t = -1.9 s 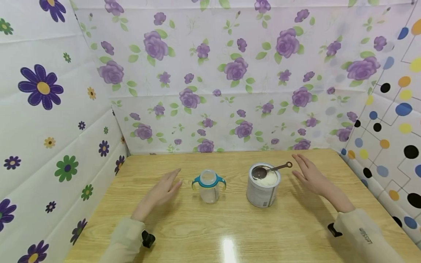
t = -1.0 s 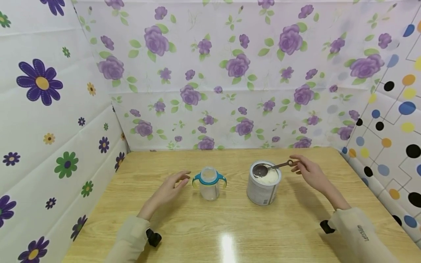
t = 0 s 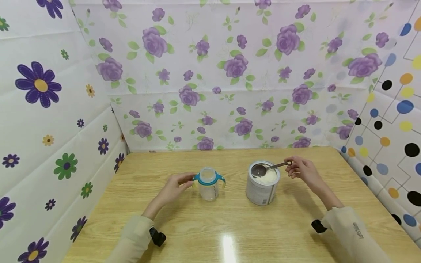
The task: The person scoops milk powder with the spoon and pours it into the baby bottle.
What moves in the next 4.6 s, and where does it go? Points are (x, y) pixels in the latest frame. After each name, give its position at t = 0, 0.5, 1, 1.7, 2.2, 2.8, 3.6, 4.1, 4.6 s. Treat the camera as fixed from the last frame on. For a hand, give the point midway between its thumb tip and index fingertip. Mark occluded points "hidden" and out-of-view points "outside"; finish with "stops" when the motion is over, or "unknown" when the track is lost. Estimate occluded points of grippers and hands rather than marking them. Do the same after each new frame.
right hand: (284, 158) (280, 159) (278, 154) (277, 156) (273, 161) (270, 163) (282, 156) (283, 154) (279, 153)

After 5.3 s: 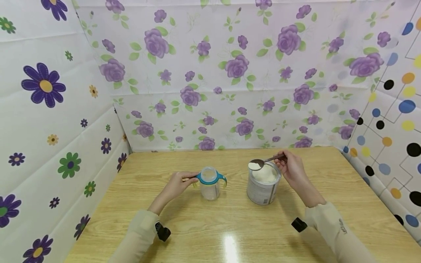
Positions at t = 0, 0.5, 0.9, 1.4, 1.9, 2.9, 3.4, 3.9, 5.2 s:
dark brown spoon: (266, 161) (262, 160) (260, 159) (257, 158) (252, 156) (243, 157) (240, 159) (237, 159) (231, 160)
right hand: (276, 151) (273, 150) (271, 150) (269, 149) (264, 148) (256, 149) (252, 150) (249, 150) (242, 151)

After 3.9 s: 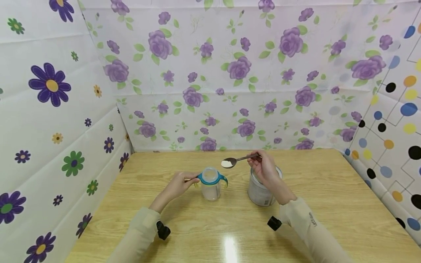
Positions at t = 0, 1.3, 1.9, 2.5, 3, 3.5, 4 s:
dark brown spoon: (239, 159) (232, 161) (228, 161) (224, 163) (219, 165) (218, 169) (220, 165)
right hand: (251, 151) (244, 152) (240, 152) (234, 152) (225, 156) (220, 162) (226, 157)

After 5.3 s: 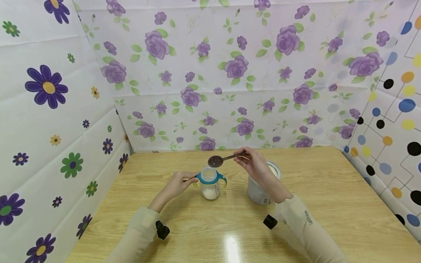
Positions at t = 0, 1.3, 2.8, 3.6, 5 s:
dark brown spoon: (225, 159) (233, 159) (242, 157) (247, 159) (257, 159)
right hand: (237, 148) (247, 149) (256, 148) (260, 148) (270, 146)

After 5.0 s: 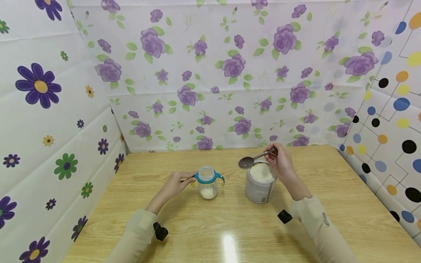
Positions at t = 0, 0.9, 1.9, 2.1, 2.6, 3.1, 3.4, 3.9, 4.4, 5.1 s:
dark brown spoon: (255, 158) (262, 157) (270, 158) (271, 158) (272, 159) (273, 163) (273, 167) (269, 170) (267, 169) (266, 166)
right hand: (267, 145) (273, 144) (279, 142) (279, 142) (279, 143) (276, 145) (273, 149) (267, 151) (267, 150) (270, 148)

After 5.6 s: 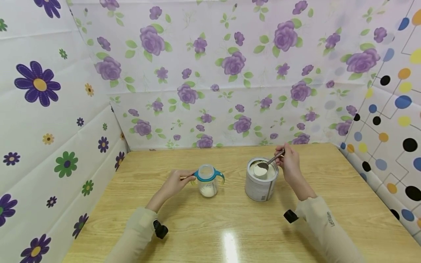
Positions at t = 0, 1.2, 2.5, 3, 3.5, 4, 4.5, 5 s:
dark brown spoon: (269, 162) (270, 157) (267, 155) (265, 155) (265, 155) (263, 155) stops

